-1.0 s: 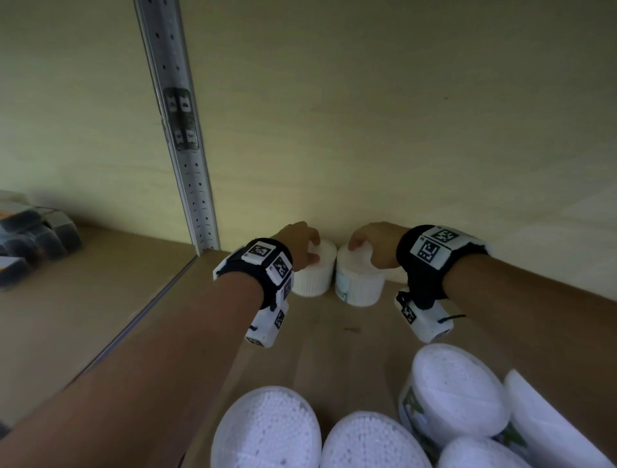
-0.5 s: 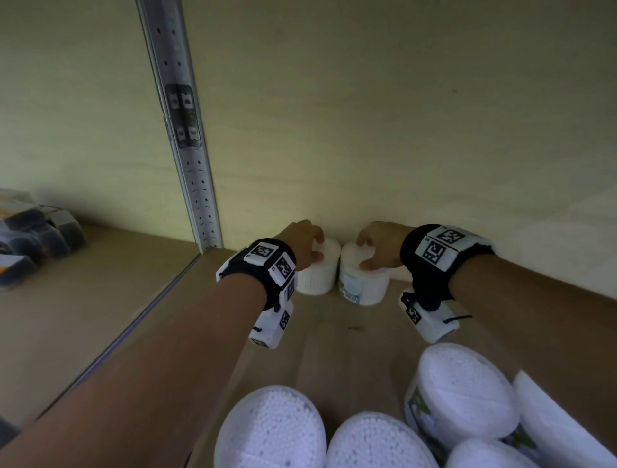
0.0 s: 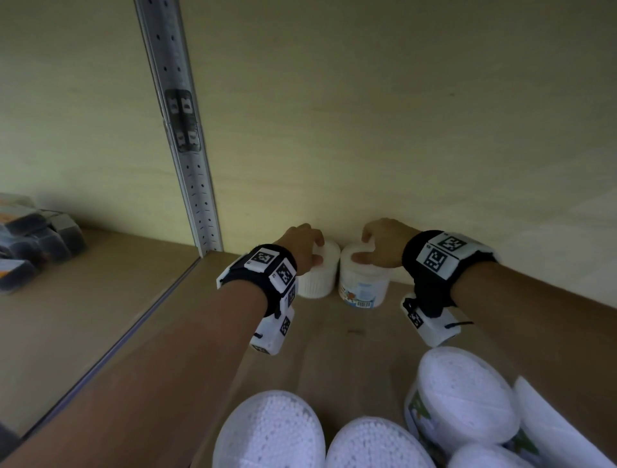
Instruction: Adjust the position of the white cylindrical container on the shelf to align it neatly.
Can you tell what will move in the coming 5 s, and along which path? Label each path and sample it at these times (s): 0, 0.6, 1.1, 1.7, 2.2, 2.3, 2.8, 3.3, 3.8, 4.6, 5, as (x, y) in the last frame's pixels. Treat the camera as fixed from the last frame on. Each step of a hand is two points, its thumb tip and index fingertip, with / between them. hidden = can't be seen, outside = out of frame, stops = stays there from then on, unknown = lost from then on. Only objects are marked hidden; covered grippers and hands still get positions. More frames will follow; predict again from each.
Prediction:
left hand: (321, 256)/(320, 242) (321, 256)/(320, 242) (321, 256)/(320, 243) (320, 257)/(320, 243) (300, 253)/(330, 251) (305, 254)/(328, 246) (328, 255)/(323, 240) (329, 248)/(319, 232) (323, 257)/(324, 237) (326, 256)/(321, 239) (324, 260)/(324, 242)
right hand: (352, 257)/(365, 241) (368, 267)/(357, 246) (352, 266)/(365, 243) (358, 268)/(361, 242) stops

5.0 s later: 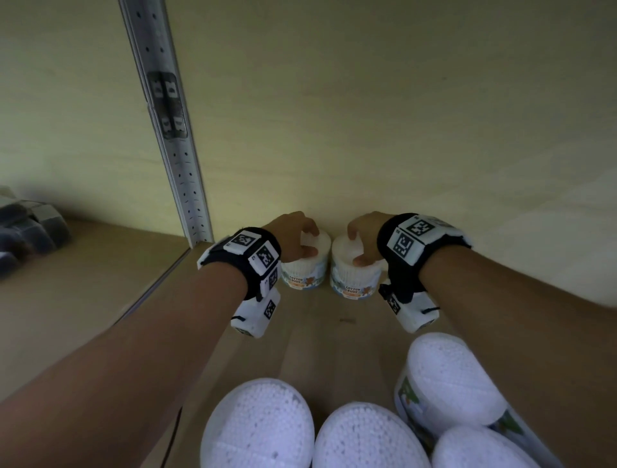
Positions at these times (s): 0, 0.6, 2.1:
white cylindrical cotton swab container: (305, 262) (289, 312) (292, 364)
white cylindrical cotton swab container: (355, 268) (348, 319) (358, 369)
left hand: (316, 249)/(316, 232) (305, 300)/(304, 276) (319, 350)/(321, 308)
right hand: (351, 256)/(360, 237) (360, 305)/(356, 275) (371, 370)/(375, 326)

